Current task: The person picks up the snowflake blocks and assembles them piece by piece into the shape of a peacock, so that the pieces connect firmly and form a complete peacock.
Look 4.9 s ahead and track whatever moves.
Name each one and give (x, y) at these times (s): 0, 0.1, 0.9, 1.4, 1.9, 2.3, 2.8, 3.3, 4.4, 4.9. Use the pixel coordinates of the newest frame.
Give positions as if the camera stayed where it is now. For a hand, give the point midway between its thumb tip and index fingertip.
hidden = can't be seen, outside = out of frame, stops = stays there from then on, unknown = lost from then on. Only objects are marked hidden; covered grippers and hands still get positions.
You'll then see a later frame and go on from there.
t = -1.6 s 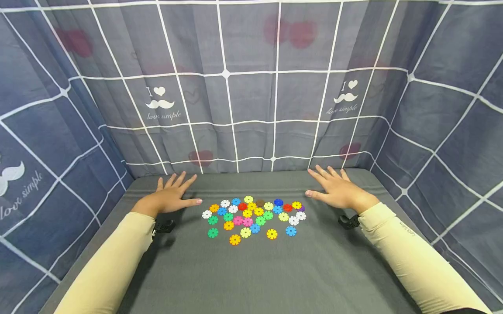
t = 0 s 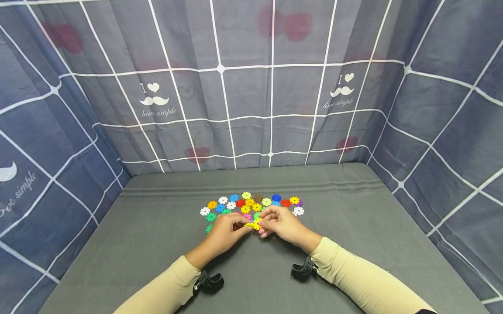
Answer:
pale yellow snowflake block: (250, 225) (249, 223) (252, 224) (238, 210) (245, 217) (250, 220) (252, 223) (244, 214) (249, 219) (250, 220)
yellow-orange snowflake block: (257, 224) (257, 222) (257, 224) (244, 210) (250, 221) (254, 225) (256, 230) (248, 222) (251, 227) (251, 228)
light blue snowflake block: hidden hidden hidden (258, 231) (261, 218) (257, 219) (259, 225) (252, 216) (256, 225) (257, 225)
light blue snowflake block: (289, 225) (289, 225) (289, 225) (289, 225) (289, 225) (289, 225) (289, 225) (289, 225) (289, 225) (270, 235)
left hand: (249, 229) (249, 227) (250, 226) (237, 212) (244, 220) (248, 223) (251, 227) (243, 220) (246, 221) (247, 222)
right hand: (257, 224) (258, 222) (258, 221) (254, 238) (259, 223) (258, 219) (257, 224) (271, 215) (271, 233) (267, 238)

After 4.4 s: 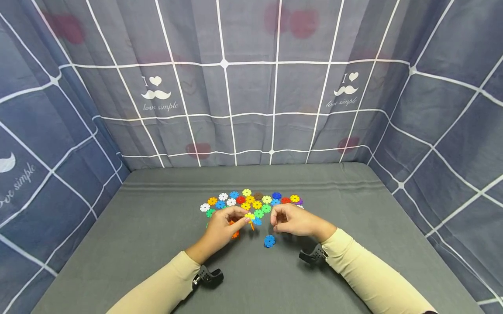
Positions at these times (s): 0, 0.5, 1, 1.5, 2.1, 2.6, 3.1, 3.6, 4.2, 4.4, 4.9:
light blue snowflake block: (270, 241) (271, 234) (263, 219) (262, 220) (252, 213) (259, 222) (260, 225) (261, 228) (255, 221) (256, 222) (259, 227)
white snowflake block: hidden hidden hidden hidden (290, 213) (266, 215) (262, 222) (261, 220) (256, 214) (256, 215) hidden
pale yellow snowflake block: (281, 209) (281, 209) (281, 209) (281, 209) (281, 209) hidden hidden hidden (282, 210) (282, 212) (260, 219)
right hand: (272, 231) (268, 236) (262, 219) (260, 218) (288, 217) (264, 217) (259, 223) (263, 216) (279, 214) (279, 214) (260, 217)

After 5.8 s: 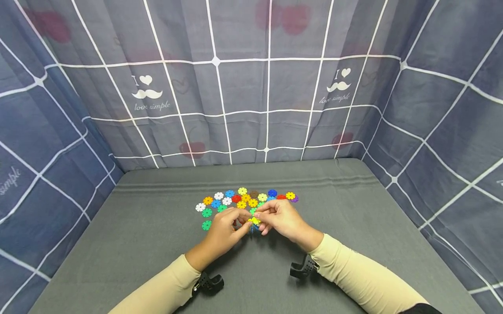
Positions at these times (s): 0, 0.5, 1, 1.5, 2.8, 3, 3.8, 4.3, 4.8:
yellow-orange snowflake block: hidden (246, 220) (242, 210) (243, 210) (243, 209) (242, 209) (240, 209) (242, 213) (243, 215)
light blue snowflake block: (255, 228) (250, 210) (241, 199) (241, 200) (239, 202) (238, 204) (238, 198) (240, 203) (240, 204)
white snowflake block: hidden (246, 204) (235, 198) (234, 199) (228, 202) (229, 204) (230, 198) (233, 201) (233, 203)
pale yellow snowflake block: (255, 221) (240, 205) (229, 202) (228, 203) (224, 208) (225, 211) (225, 203) (228, 205) (228, 207)
green snowflake block: (262, 206) (262, 206) (262, 206) (263, 204) (251, 206) (250, 207) (248, 210) (247, 216) (248, 217)
green snowflake block: (254, 211) (254, 211) (254, 211) (254, 211) hidden hidden (255, 211) (256, 201) (252, 207)
left hand: (249, 222) (238, 209) (234, 206) (234, 208) (230, 210) (231, 212) (229, 206) (232, 209) (233, 210)
right hand: (252, 217) (266, 199) (264, 209) (259, 206) (248, 210) (248, 212) (253, 215) (253, 204) (249, 209)

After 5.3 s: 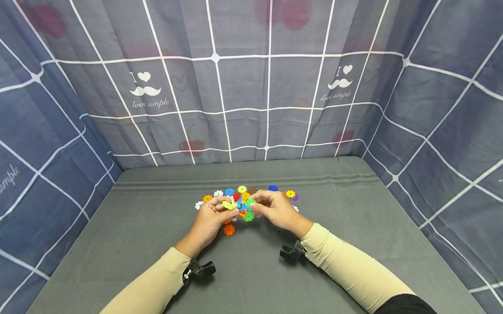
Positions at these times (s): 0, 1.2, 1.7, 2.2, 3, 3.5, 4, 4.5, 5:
pale yellow snowflake block: hidden (230, 203) (239, 212) (239, 214) (227, 203) (220, 195) (224, 197) (234, 206) (241, 216)
yellow-orange snowflake block: (243, 213) (237, 210) (245, 220) (244, 224) (243, 228) (228, 204) (230, 206) (237, 216) (243, 228)
light blue snowflake block: (244, 208) (239, 205) (248, 215) (249, 219) (249, 224) (231, 199) (234, 202) (243, 214) (249, 227)
light blue snowflake block: (240, 203) (236, 199) (246, 209) (247, 213) (248, 218) (228, 194) (233, 197) (242, 208) (250, 221)
white snowflake block: (233, 201) (229, 198) (239, 206) (242, 208) (242, 213) (220, 189) (225, 190) (237, 200) (247, 212)
pale yellow snowflake block: (228, 205) (223, 201) (233, 208) (235, 211) (235, 215) (214, 194) (219, 193) (230, 202) (239, 210)
green snowflake block: (249, 216) (243, 213) (249, 226) (247, 229) (246, 231) (235, 207) (233, 212) (240, 224) (244, 236)
green snowflake block: (250, 204) (245, 202) (254, 215) (255, 220) (256, 224) (238, 196) (240, 202) (249, 215) (256, 230)
pink snowflake block: hidden (261, 219) (255, 204) (254, 209) (253, 213) (231, 186) (236, 189) (248, 202) (258, 216)
orange snowflake block: (229, 229) (229, 229) (229, 229) (229, 229) (229, 229) (229, 229) (245, 237) (262, 192) (253, 205)
left hand: (232, 208) (228, 205) (237, 214) (239, 217) (239, 219) (221, 197) (221, 194) (235, 206) (244, 219)
right hand: (248, 203) (256, 223) (252, 204) (251, 210) (248, 215) unknown

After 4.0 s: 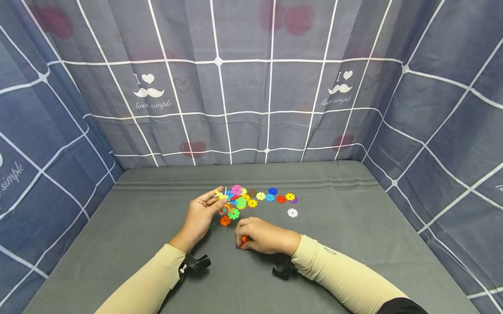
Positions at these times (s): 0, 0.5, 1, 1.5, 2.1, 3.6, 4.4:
pale yellow snowflake block: (225, 198) (234, 207) (241, 217) (240, 219) hidden hidden hidden
yellow-orange snowflake block: (230, 207) (237, 218) (243, 229) (239, 231) hidden hidden hidden
light blue snowflake block: (234, 203) (243, 215) (249, 228) (246, 231) hidden hidden hidden
light blue snowflake block: (233, 198) (242, 210) (250, 222) (250, 225) hidden hidden hidden
white snowflake block: (226, 191) (237, 201) (247, 213) (247, 217) (223, 191) (243, 211) (245, 215)
pale yellow snowflake block: (219, 194) (230, 203) (239, 211) (240, 212) (217, 189) hidden hidden
green snowflake block: (233, 213) (240, 225) (244, 237) (238, 240) (224, 212) (222, 226) (227, 231)
green snowflake block: (240, 203) (249, 217) (255, 231) (251, 236) (235, 204) (236, 224) (239, 229)
pink snowflake block: (237, 190) (248, 204) (258, 218) (257, 223) (234, 191) (246, 214) (249, 219)
orange snowflake block: (244, 238) (262, 193) (253, 206) (250, 211) (227, 182) (249, 205) (251, 210)
orange snowflake block: (225, 221) (225, 221) (225, 221) (225, 221) (225, 221) (242, 198) (241, 207)
left hand: (222, 195) (235, 207) (244, 220) (244, 221) (220, 191) (237, 214) (241, 218)
right hand: (238, 249) (259, 197) (251, 206) (249, 210) (238, 220) (241, 197) (240, 206)

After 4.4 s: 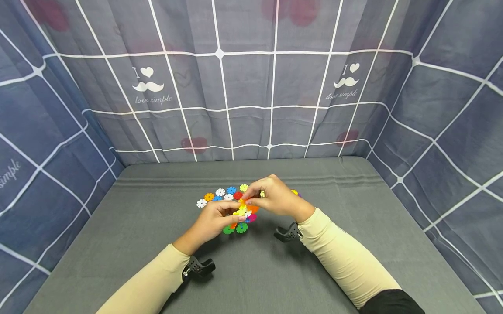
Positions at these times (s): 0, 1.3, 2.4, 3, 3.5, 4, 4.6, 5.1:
white snowflake block: (248, 213) (213, 190) (216, 192) (217, 192) (213, 192) stops
green snowflake block: (229, 229) (232, 196) stops
green snowflake block: (241, 228) (230, 184) stops
pink snowflake block: (251, 217) (221, 180) (223, 182) (223, 181) (218, 180) stops
orange snowflake block: (253, 208) (209, 181) (210, 183) (211, 184) (207, 185) stops
orange snowflake block: (243, 206) (201, 191) (204, 194) (205, 195) (202, 197) (202, 198) (202, 197) (198, 196)
pink snowflake block: hidden (236, 211) (249, 196) (247, 198) (245, 196) (245, 195) (245, 196) (243, 200)
left hand: (243, 217) (213, 192) stops
right hand: (242, 204) (232, 217) (247, 197) (245, 200) (245, 198) (243, 198) (244, 201) (242, 204)

